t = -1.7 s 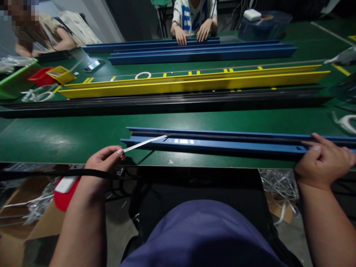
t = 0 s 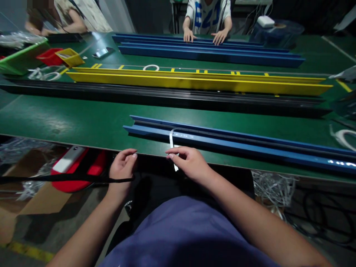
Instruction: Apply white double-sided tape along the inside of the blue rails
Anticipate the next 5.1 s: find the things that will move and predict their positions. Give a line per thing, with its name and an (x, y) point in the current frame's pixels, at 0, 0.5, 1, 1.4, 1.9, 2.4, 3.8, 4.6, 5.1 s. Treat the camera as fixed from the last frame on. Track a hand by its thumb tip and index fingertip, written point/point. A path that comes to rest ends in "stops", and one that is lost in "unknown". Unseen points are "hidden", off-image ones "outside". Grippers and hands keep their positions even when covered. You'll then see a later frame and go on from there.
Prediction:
blue channel rail: (248, 145) (248, 145) (245, 143) (240, 142) (242, 141) (245, 142) (242, 146) (222, 143) (214, 141)
white tape backing strip: (172, 147) (186, 142) (188, 144) (189, 144) (195, 146) (207, 147) (205, 148) (196, 146) (191, 144)
left hand: (138, 156)/(137, 156) (171, 157)/(174, 142) (179, 142)/(175, 121) (180, 141)/(174, 122) (180, 141)/(174, 122) (179, 140)/(174, 122) (159, 141)/(154, 124) (126, 137)/(121, 122) unknown
right hand: (168, 156)/(165, 153) (193, 150)/(190, 143) (193, 154)/(189, 147) (202, 153)/(191, 145) (197, 156)/(202, 162) (212, 154)/(216, 165) (215, 156)/(214, 166) (216, 157)/(215, 168) (217, 157)/(217, 167)

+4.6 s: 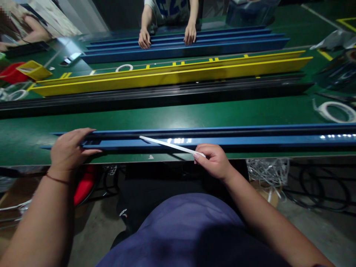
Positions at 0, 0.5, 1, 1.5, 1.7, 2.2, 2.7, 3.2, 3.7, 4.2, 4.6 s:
blue channel rail: (203, 137) (195, 137) (186, 137) (183, 138) (181, 137) (179, 138) (178, 138) (178, 137) (174, 136) stops
white tape backing strip: (172, 146) (166, 144) (163, 145) (164, 145) (166, 146) (166, 147) (170, 149) (178, 151) (186, 155) (180, 158) (182, 155)
right hand: (194, 155)/(197, 165) (195, 154)/(198, 164) (195, 155)/(197, 162) (196, 154)/(202, 164) (189, 150)/(195, 154) (184, 159)/(186, 159) (189, 164)/(194, 168) (201, 165)/(205, 170) (211, 169)/(225, 179) (202, 160)/(214, 167) (192, 163)/(196, 156)

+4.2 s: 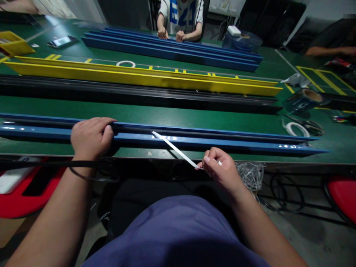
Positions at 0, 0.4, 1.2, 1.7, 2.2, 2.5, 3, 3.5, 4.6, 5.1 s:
white tape backing strip: (182, 155) (182, 153) (194, 149) (192, 152) (194, 153) (191, 154) (198, 153) (197, 150) (207, 154) (211, 159)
right hand: (203, 157)/(211, 165) (192, 160)/(194, 155) (204, 155)/(211, 167) (203, 153)/(207, 161) (197, 157)/(202, 158) (190, 164)/(194, 166) (201, 161)/(204, 167) (203, 154)/(198, 157) (204, 157)/(203, 161) (208, 166)/(205, 168)

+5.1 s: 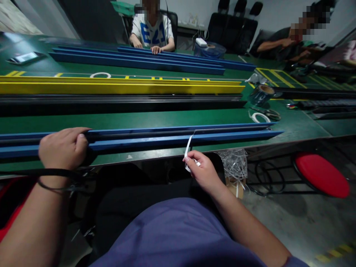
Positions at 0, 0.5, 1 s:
white tape backing strip: (187, 151) (199, 153) (203, 153)
right hand: (184, 158)/(184, 161) (193, 164)/(199, 173) (204, 165)/(209, 174)

